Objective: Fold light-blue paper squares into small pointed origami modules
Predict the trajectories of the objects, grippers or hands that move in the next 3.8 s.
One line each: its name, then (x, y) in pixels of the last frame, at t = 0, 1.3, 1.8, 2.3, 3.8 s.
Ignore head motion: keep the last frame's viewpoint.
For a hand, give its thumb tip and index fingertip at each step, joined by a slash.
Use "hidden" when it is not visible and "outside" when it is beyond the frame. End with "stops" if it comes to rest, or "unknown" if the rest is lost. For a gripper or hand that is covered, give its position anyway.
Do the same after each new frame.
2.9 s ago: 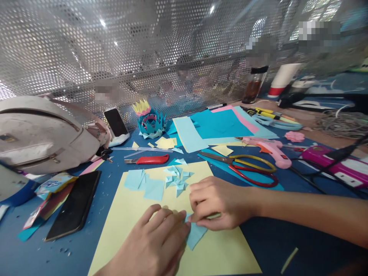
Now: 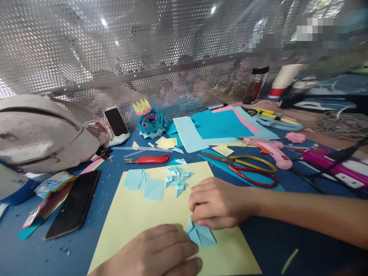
light-blue origami paper: (200, 234) (200, 227) (199, 223) stops
left hand: (194, 273)/(202, 262) (188, 253)/(197, 237) (188, 252)/(194, 225) (186, 250)/(193, 225) (184, 252)/(195, 226)
right hand: (198, 224)/(196, 223) (189, 218)/(197, 212) (190, 218)/(190, 211) (189, 215)/(190, 211) (198, 219)/(205, 216)

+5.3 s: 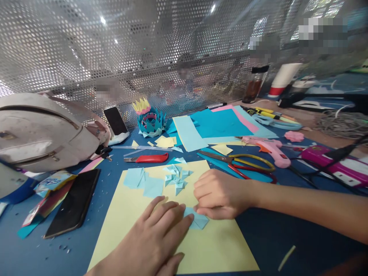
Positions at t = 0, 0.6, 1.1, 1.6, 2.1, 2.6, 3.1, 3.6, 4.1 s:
left hand: (183, 252)/(195, 218) (182, 252)/(195, 218) (182, 251)/(195, 219) (181, 251)/(195, 219) (183, 251)/(196, 220) (182, 252)/(196, 221) (182, 250)/(196, 220) (178, 248)/(193, 219) (178, 245)/(193, 219)
right hand: (198, 213)/(213, 212) (195, 215)/(195, 213) (194, 216)/(188, 211) (195, 216)/(188, 211) (194, 215)/(188, 211) (194, 214)/(187, 210) (194, 214)/(187, 210) (193, 224)/(189, 208) (193, 220)/(191, 208)

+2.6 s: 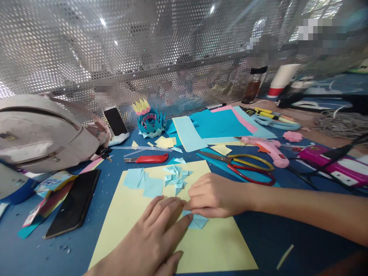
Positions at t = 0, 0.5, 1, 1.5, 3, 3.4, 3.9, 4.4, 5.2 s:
left hand: (182, 251)/(195, 220) (182, 250)/(195, 219) (178, 247)/(192, 218) (178, 245)/(192, 218) (188, 257)/(192, 219) (189, 256)/(194, 221) (187, 253)/(192, 226) (193, 262)/(198, 223) (192, 258)/(196, 224)
right hand: (193, 213)/(186, 209) (193, 213)/(186, 209) (193, 224)/(188, 207) (192, 219)/(190, 207) (192, 211)/(188, 207) (197, 210)/(193, 206) (199, 223)/(193, 203) (199, 222)/(190, 207) (195, 227)/(194, 212)

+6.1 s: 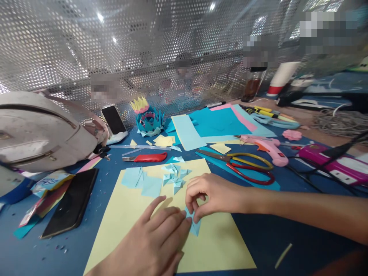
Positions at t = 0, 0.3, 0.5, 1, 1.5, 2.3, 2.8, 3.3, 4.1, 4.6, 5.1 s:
left hand: (184, 247)/(194, 224) (182, 246)/(194, 221) (182, 245)/(194, 222) (181, 243)/(193, 221) (184, 247)/(196, 221) (183, 246)/(196, 223) (178, 243)/(193, 228) (177, 241)/(194, 225) (177, 240)/(194, 225) (173, 239)/(189, 232) (178, 242)/(189, 235)
right hand: (189, 225)/(192, 214) (190, 218)/(190, 209) (189, 215)/(191, 209) (185, 214)/(190, 211) (188, 211)/(190, 211) (195, 210)/(196, 215) (198, 217)/(197, 216) (204, 221)/(204, 221) (183, 205)/(186, 206) (192, 230)/(188, 207) (196, 206)/(187, 206)

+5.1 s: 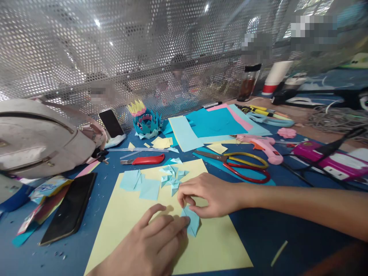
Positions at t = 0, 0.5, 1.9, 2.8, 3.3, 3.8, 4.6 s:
left hand: (175, 243)/(186, 236) (168, 240)/(185, 226) (175, 245)/(187, 237) (171, 238)/(183, 228) (171, 241)/(183, 230) stops
right hand: (193, 207)/(183, 207) (194, 205)/(189, 214) (187, 215)/(190, 211) (185, 212)/(187, 212) (188, 214)/(188, 213) (187, 214)/(184, 215) (184, 206)/(196, 211)

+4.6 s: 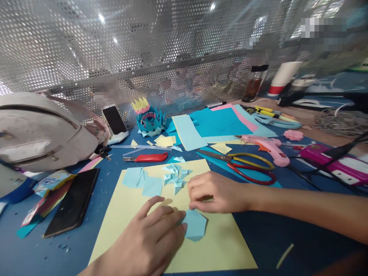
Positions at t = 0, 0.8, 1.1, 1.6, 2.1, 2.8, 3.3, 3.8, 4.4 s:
left hand: (176, 239)/(187, 230) (175, 236)/(185, 229) (174, 234)/(182, 228) (177, 236)/(185, 229) (175, 236)/(187, 229) (175, 239)/(188, 230) (178, 228)/(181, 227) (178, 223)/(180, 224) (177, 224)/(182, 224)
right hand: (189, 205)/(201, 210) (190, 213)/(195, 214) (191, 216)/(196, 214) (191, 214)/(193, 214) (197, 221)/(191, 214) (194, 211)/(207, 211) (187, 211)/(192, 204) (188, 205)/(191, 209) (193, 214)/(209, 214)

